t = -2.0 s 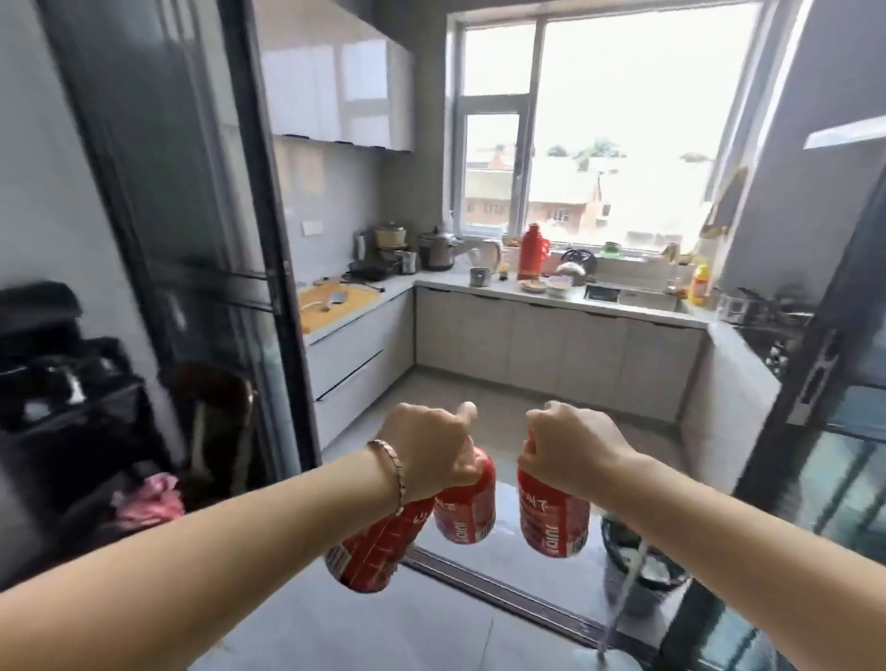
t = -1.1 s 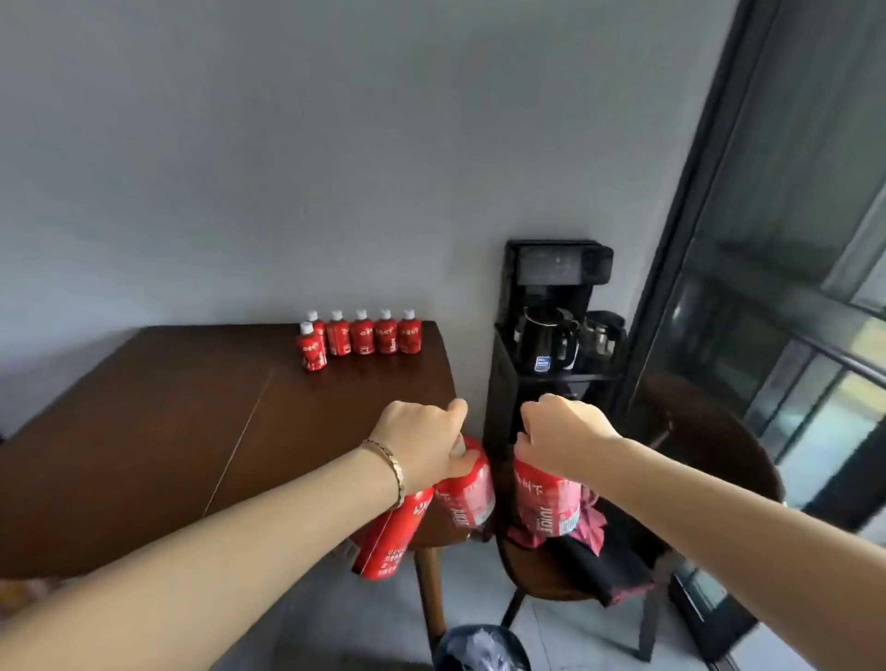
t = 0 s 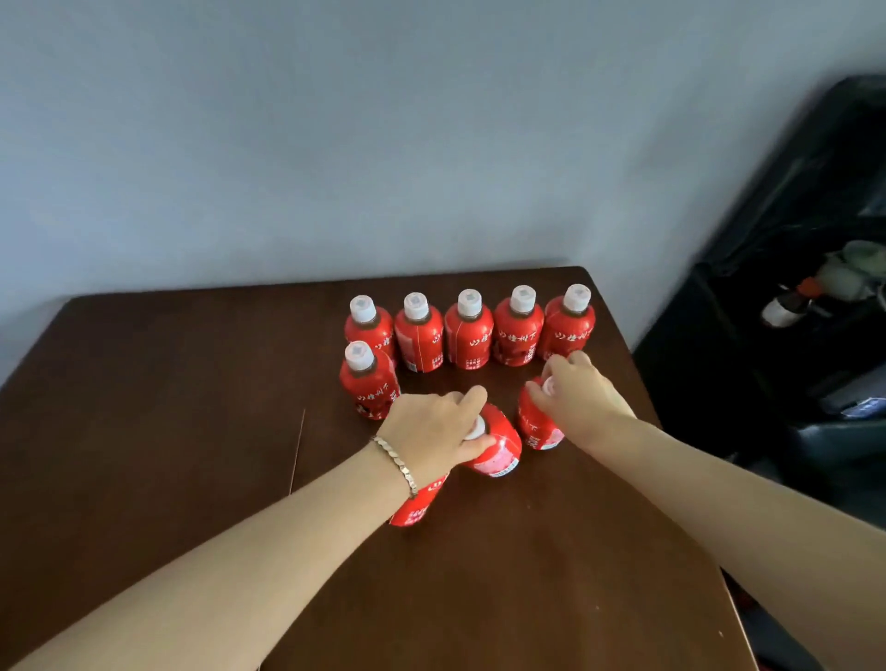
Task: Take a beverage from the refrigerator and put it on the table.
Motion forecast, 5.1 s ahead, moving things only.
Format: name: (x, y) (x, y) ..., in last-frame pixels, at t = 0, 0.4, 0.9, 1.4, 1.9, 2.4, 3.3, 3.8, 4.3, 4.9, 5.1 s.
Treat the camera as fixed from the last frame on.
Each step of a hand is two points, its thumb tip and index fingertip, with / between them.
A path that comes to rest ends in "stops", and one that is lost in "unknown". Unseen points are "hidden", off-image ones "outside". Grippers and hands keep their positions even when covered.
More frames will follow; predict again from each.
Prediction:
red juice bottle with white cap: (417, 501) (419, 454) (430, 412) (418, 378) (418, 378) (418, 378) (418, 378) (418, 378) hidden hidden hidden
red juice bottle with white cap: (491, 443) (483, 400) (478, 393) (473, 381) (471, 364) (462, 371) (462, 371) (462, 371) hidden hidden hidden
red juice bottle with white cap: (541, 418) (521, 368) (521, 368) (521, 368) (521, 368) (521, 368) (521, 368) (521, 368) hidden hidden hidden
left hand: (495, 423)/(474, 383) (486, 387)/(463, 363) (475, 377)/(444, 335) (396, 329)/(343, 320) (365, 325)/(356, 345) (362, 328)/(350, 346) (371, 364)/(334, 385) (592, 534)/(540, 521) unknown
right hand: (526, 380)/(542, 375) (483, 398)/(471, 336) (453, 406)/(492, 365) (416, 380)/(488, 382) (432, 365)/(444, 381) (483, 422)/(497, 421) (506, 436)/(501, 454) (644, 587)/(642, 591) unknown

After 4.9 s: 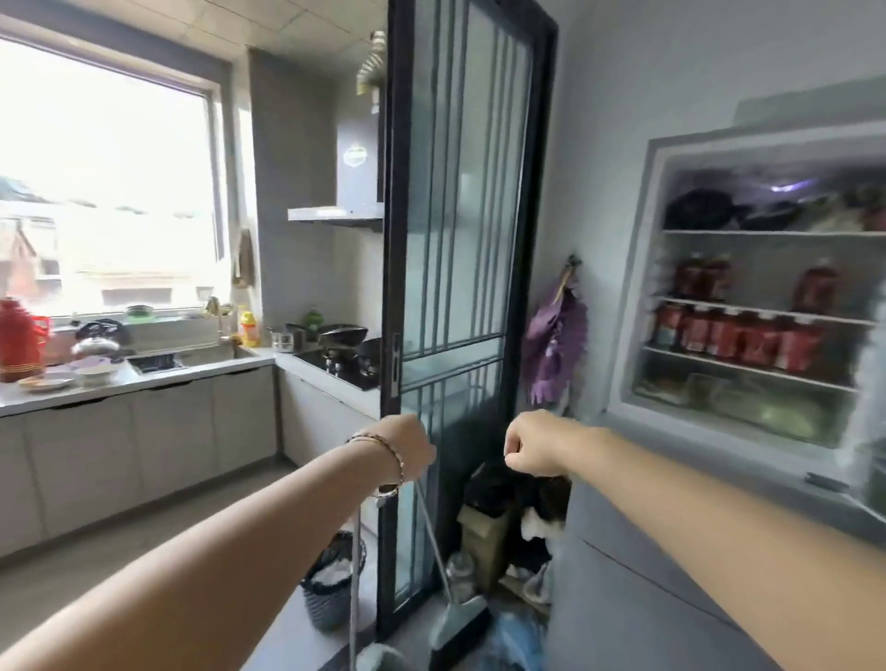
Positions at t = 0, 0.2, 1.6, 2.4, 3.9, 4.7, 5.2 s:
red juice bottle with white cap: (689, 277) (689, 277) (710, 274) (730, 286) hidden (683, 306) (596, 361)
red juice bottle with white cap: (716, 278) (716, 278) (716, 278) (765, 267) (760, 267) (716, 294) (516, 404)
red juice bottle with white cap: (815, 286) (815, 286) (815, 286) (815, 286) (829, 295) (730, 300) (568, 380)
left hand: (428, 440)/(417, 448) (526, 393)/(512, 398) (733, 261)/(722, 248) (784, 266)/(776, 248) (794, 271)/(785, 262) (714, 285)/(691, 284) (528, 370)/(505, 376)
right hand: (512, 453)/(515, 461) (594, 401)/(592, 415) (755, 288)/(767, 277) (761, 289)/(770, 260) (821, 289)/(825, 281) (717, 279)/(722, 277) (532, 352)/(528, 351)

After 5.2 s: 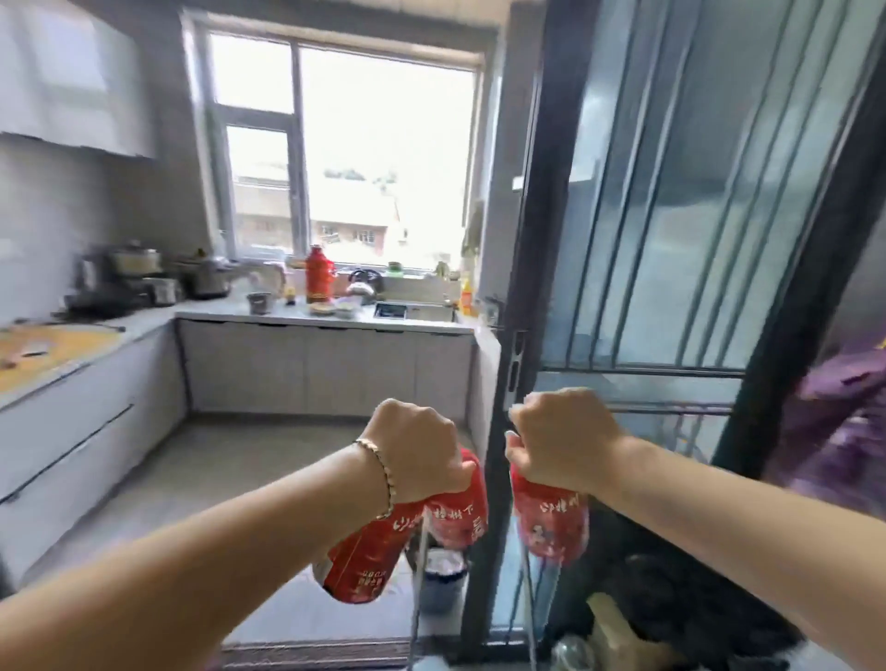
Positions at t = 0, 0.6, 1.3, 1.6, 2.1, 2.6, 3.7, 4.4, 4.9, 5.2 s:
red juice bottle with white cap: (457, 506) outside hidden hidden hidden hidden hidden hidden hidden hidden
red juice bottle with white cap: (550, 512) outside hidden hidden hidden hidden hidden hidden hidden hidden
left hand: (477, 455)/(435, 449) outside unknown
right hand: (495, 422)/(508, 416) outside unknown

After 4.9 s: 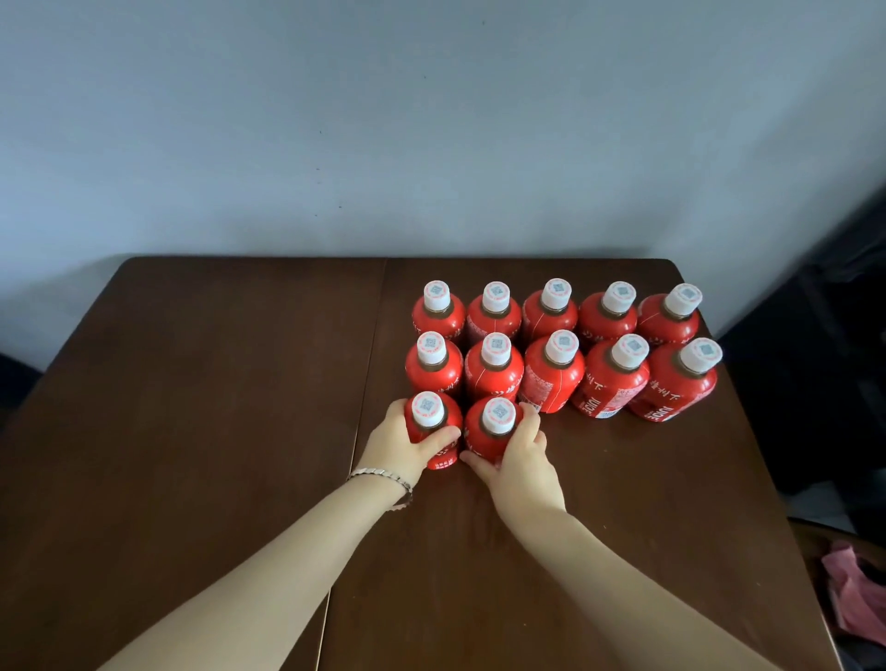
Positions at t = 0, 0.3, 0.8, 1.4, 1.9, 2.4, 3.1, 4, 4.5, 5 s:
red juice bottle with white cap: (432, 429) (431, 430) (394, 473) hidden hidden hidden hidden hidden hidden hidden
red juice bottle with white cap: (493, 430) (491, 429) (471, 468) hidden hidden hidden hidden hidden hidden hidden
left hand: (458, 429)/(420, 401) (448, 431)/(378, 405) (546, 575)/(504, 554) unknown
right hand: (461, 449)/(524, 399) (470, 459)/(522, 398) (597, 643)/(614, 584) unknown

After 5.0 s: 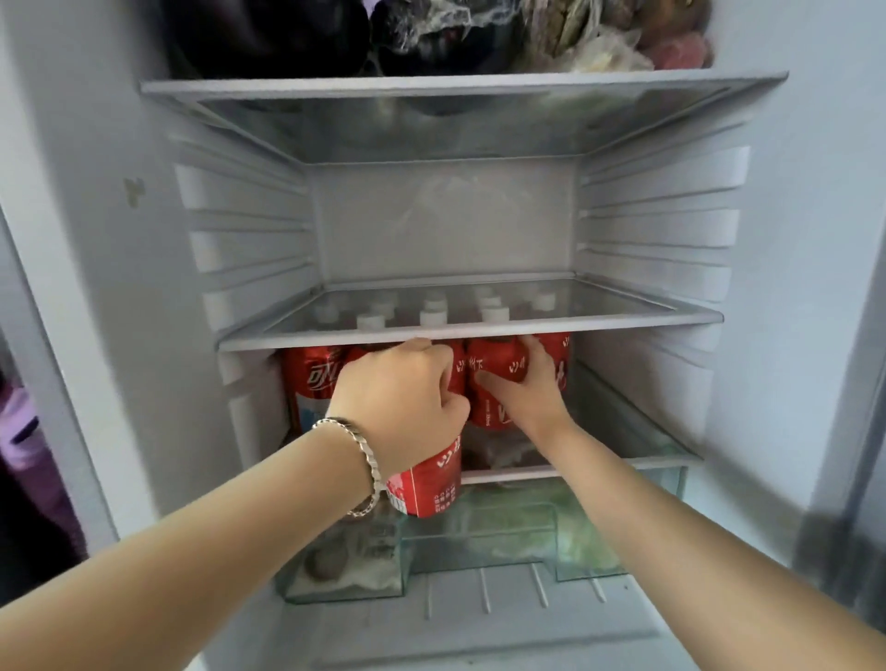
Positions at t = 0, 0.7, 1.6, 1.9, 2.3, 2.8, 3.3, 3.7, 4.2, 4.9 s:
red juice bottle with white cap: (424, 463) (423, 452) (263, 593) (243, 608) (252, 613) (255, 626) outside outside hidden hidden
red juice bottle with white cap: (496, 376) (559, 400) (396, 495) (378, 503) (387, 502) (393, 523) (355, 565) outside hidden hidden
red juice bottle with white cap: (438, 353) (438, 353) (438, 353) (433, 379) (475, 377) (495, 398) (410, 455) (338, 650) hidden hidden
left hand: (452, 378)/(442, 378) (446, 348)/(457, 308) (394, 439)/(344, 425) (384, 446)/(337, 434) (393, 447)/(340, 435) (403, 475)/(358, 449) (366, 520)/(320, 491) outside unknown
right hand: (466, 369)/(503, 335) (534, 380)/(593, 356) (398, 477)/(423, 352) (386, 351)/(416, 343) (466, 331)/(508, 332) (495, 353)/(526, 355) (344, 410)/(377, 386) (193, 627)/(230, 543) unknown

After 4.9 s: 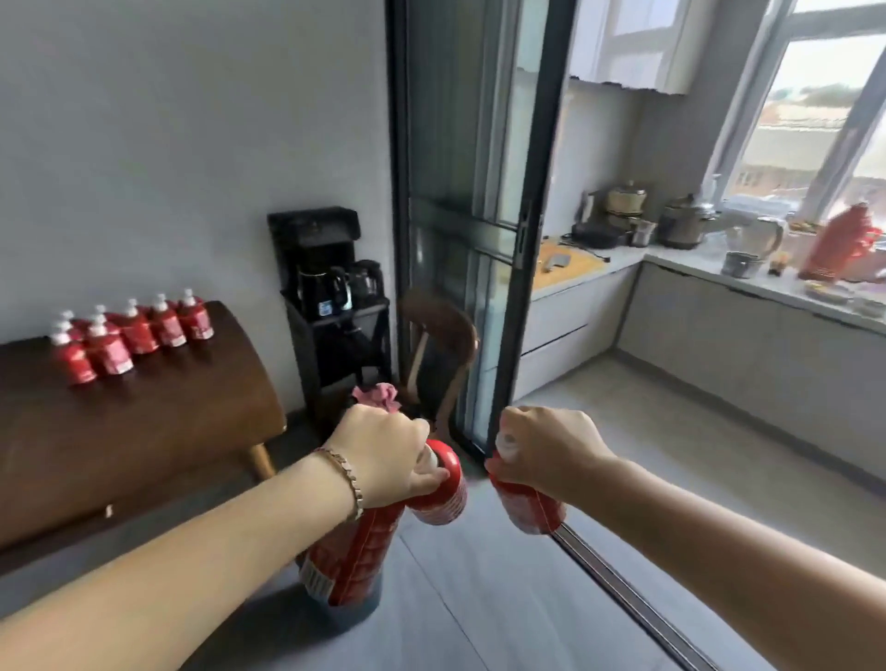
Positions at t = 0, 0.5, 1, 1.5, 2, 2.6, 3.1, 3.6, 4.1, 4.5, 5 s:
red juice bottle with white cap: (350, 546) (175, 441) (61, 406) (68, 380) (85, 363) (100, 346) (109, 348) (107, 346) (100, 349) stops
red juice bottle with white cap: (436, 484) (221, 378) (110, 359) (110, 343) (116, 329) (126, 334) (135, 338) (133, 332) (126, 336) stops
red juice bottle with white cap: (527, 493) (295, 366) (179, 351) (166, 346) (156, 332) (154, 325) stops
left hand: (455, 465)/(419, 433) (232, 367)/(199, 369) (123, 350)/(96, 352) (120, 347)/(109, 344) (127, 335)/(116, 335) (124, 345)/(107, 331) (132, 373)/(122, 339) (109, 353)/(121, 329) (110, 365)/(117, 331) (113, 333)/(112, 338) (194, 300)/(200, 306)
right hand: (480, 443)/(499, 428) (259, 354)/(271, 340) (150, 341)/(169, 330) (149, 337)/(166, 333) (151, 326)/(165, 319) (119, 350)/(134, 337) (131, 350)/(162, 345) (156, 344)/(163, 343) (161, 353)/(169, 353) (152, 342)/(156, 348) (221, 308)/(225, 317)

